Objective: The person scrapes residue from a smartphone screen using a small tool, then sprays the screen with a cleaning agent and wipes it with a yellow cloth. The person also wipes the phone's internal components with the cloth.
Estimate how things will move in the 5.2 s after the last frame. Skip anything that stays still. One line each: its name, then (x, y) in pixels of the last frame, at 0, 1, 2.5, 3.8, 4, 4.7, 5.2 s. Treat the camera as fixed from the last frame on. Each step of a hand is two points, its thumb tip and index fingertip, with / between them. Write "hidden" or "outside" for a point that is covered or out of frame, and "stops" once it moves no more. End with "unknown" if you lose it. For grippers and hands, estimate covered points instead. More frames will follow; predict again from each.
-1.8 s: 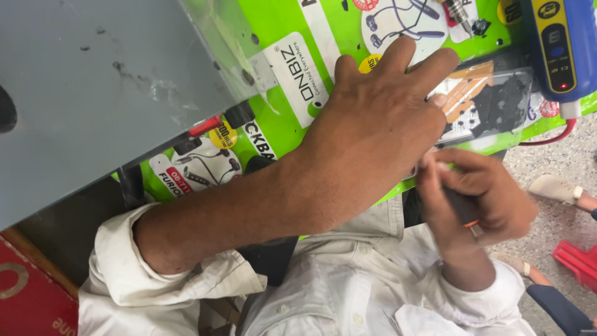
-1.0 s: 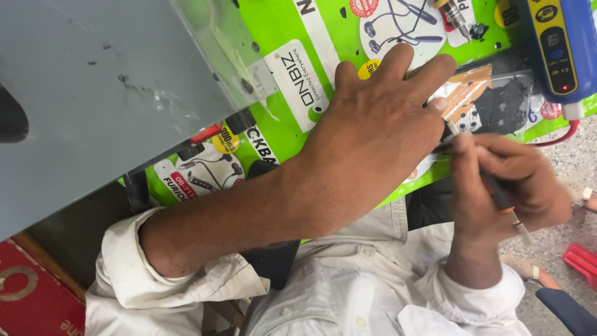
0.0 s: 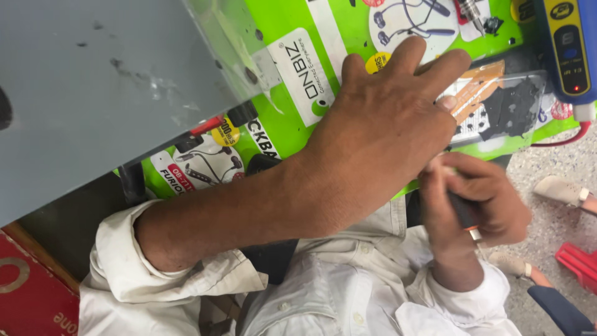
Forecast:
black and orange metal pry tool: (464, 211) (490, 197) (496, 199) (475, 210) (461, 218) (498, 202) (507, 202)
left hand: (415, 160)/(402, 150) (414, 149)/(405, 146) (414, 150)/(406, 141) (425, 155)/(426, 120) (420, 163)/(423, 126) (430, 142)/(416, 137) (426, 151)/(413, 144)
right hand: (446, 148)/(461, 169) (459, 152)/(473, 177) (467, 145)/(497, 175) (457, 149)/(474, 171) (455, 159)/(471, 173) (454, 164)/(469, 187) (480, 127)/(498, 151)

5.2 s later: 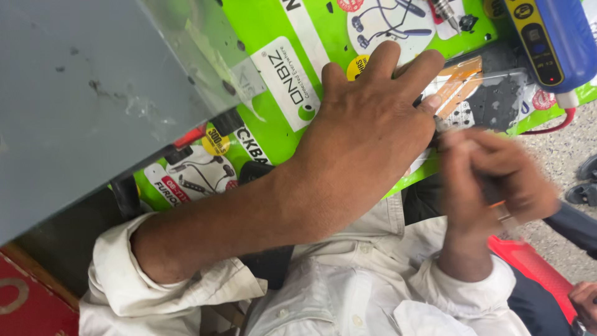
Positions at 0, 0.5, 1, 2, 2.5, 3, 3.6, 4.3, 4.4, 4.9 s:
black and orange metal pry tool: (488, 188) (471, 196) (455, 200) (491, 184) (459, 203) (476, 192) (478, 191) (467, 194) (468, 194) (470, 190)
clear phone glass panel with black residue: (459, 113) (458, 114) (456, 115) (458, 116) (459, 116) (461, 115) (458, 118) (451, 116) stops
left hand: (407, 142)/(394, 137) (409, 147)/(400, 136) (405, 152)/(398, 139) (407, 139)/(409, 122) (405, 150)/(401, 134) (407, 143)/(402, 133) (408, 138)/(406, 126) (406, 144)/(398, 134) (399, 143)/(392, 135) (395, 140)/(393, 133)
right hand: (458, 116)/(477, 139) (439, 155)/(455, 174) (430, 158)/(449, 166) (440, 142)/(454, 155) (434, 140)/(446, 161) (439, 143)/(454, 167) (445, 143)/(459, 164) (435, 145)/(450, 173) (440, 143)/(451, 172) (439, 137)/(449, 166)

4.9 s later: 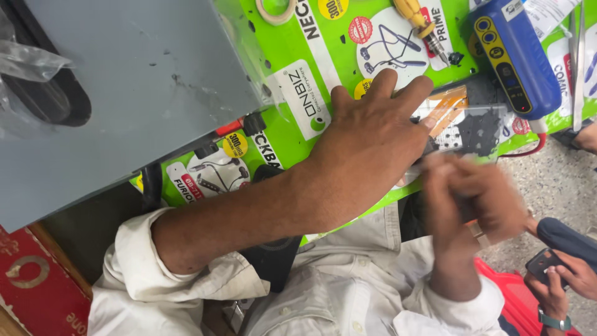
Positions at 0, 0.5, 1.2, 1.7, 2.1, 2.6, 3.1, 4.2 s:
black and orange metal pry tool: (464, 206) (451, 207) (465, 199) (439, 211) (450, 208) (452, 201) (465, 195) (528, 214)
clear phone glass panel with black residue: (442, 137) (439, 139) (434, 141) (433, 140) (432, 140) (433, 138) (434, 141) (430, 143)
left hand: (398, 157)/(396, 151) (392, 174)/(392, 154) (392, 174)/(395, 153) (396, 169)/(391, 157) (390, 170)/(391, 155) (392, 175)/(395, 153) (386, 176)/(399, 148) (394, 178)/(394, 148)
right hand: (436, 158)/(445, 184) (427, 164)/(439, 187) (418, 160)/(432, 184) (418, 161)/(434, 187) (424, 162)/(442, 186) (424, 160)/(437, 184) (419, 154)/(434, 183) (499, 162)/(510, 182)

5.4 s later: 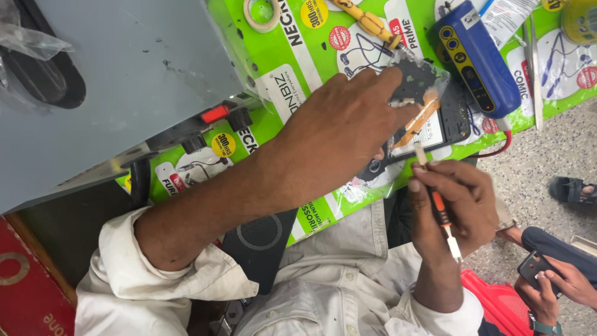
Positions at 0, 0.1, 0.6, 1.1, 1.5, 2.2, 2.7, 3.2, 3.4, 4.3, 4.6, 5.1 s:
black and orange metal pry tool: (438, 204) (429, 205) (431, 209) (420, 210) (416, 209) (417, 214) (418, 213) (419, 211) (417, 198) (422, 205) (430, 203) (440, 213)
left hand: (377, 137)/(402, 113) (375, 149)/(390, 127) (380, 175)/(379, 139) (381, 170)/(385, 140) (382, 171)/(378, 149) (379, 175)/(386, 146) (380, 170)/(385, 142) (380, 170)/(385, 141) (380, 168)/(388, 137) (384, 166)/(385, 146) (384, 175)/(385, 148) (386, 172)/(387, 146)
right hand: (412, 179)/(421, 177) (406, 182)/(413, 174) (402, 182)/(414, 173) (397, 181)/(406, 177) (397, 180)/(408, 178) (399, 187)/(407, 182) (395, 176)/(406, 174) (397, 171)/(409, 175) (394, 172)/(405, 172) (396, 169)/(409, 168) (406, 167)/(415, 176) (415, 174)/(420, 186)

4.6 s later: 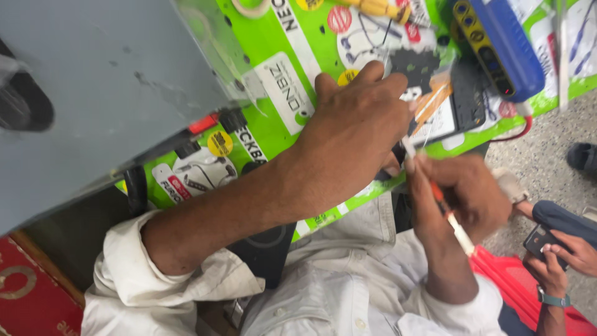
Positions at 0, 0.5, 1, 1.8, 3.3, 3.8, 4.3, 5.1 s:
black and orange metal pry tool: (439, 196) (450, 205) (441, 206) (444, 207) (440, 207) (432, 206) (448, 193) (431, 194)
clear phone glass panel with black residue: (409, 116) (409, 115) (408, 115) (408, 112) (421, 114) stops
left hand: (390, 168)/(391, 139) (393, 164)/(394, 137) (394, 166)/(394, 134) (390, 162)/(397, 131) (387, 137)/(400, 125) (393, 135)/(395, 128) (382, 137)/(382, 133) (368, 130)/(454, 74)
right hand: (414, 158)/(423, 167) (424, 164)/(428, 176) (418, 162)/(424, 172) (420, 175)/(429, 179) (413, 166)/(425, 178) (400, 175)/(415, 183) (412, 164)/(424, 177) (401, 158)/(415, 165)

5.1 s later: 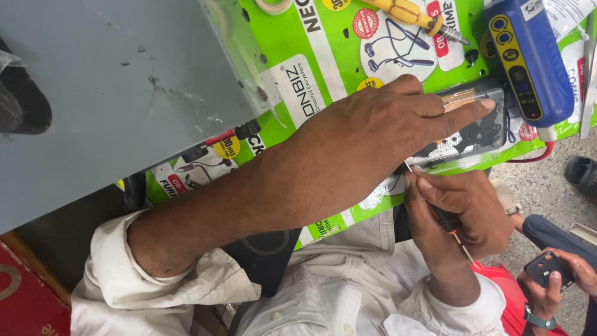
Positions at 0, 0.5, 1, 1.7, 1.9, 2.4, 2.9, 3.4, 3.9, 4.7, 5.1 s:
black and orange metal pry tool: (442, 215) (459, 210) (466, 204) (478, 207) (464, 213) (474, 207) (467, 206) (546, 218) (491, 230) (452, 209) (522, 223)
left hand: (383, 144)/(483, 96) (391, 148)/(486, 96) (387, 147)/(492, 91) (382, 146)/(481, 100) (384, 146)/(486, 99) (375, 150)/(476, 98) (382, 144)/(482, 97) (397, 152)/(461, 108) (374, 146)/(467, 93) (384, 159)/(455, 98) (378, 139)/(456, 82)
right hand: (413, 174)/(428, 183) (427, 171)/(437, 185) (426, 164)/(439, 183) (437, 168)/(450, 184) (432, 173)/(447, 188) (435, 170)/(447, 185) (429, 171)/(445, 187) (533, 174)/(534, 187) (470, 199)/(495, 168) (385, 194)/(408, 179) (494, 179)/(511, 184)

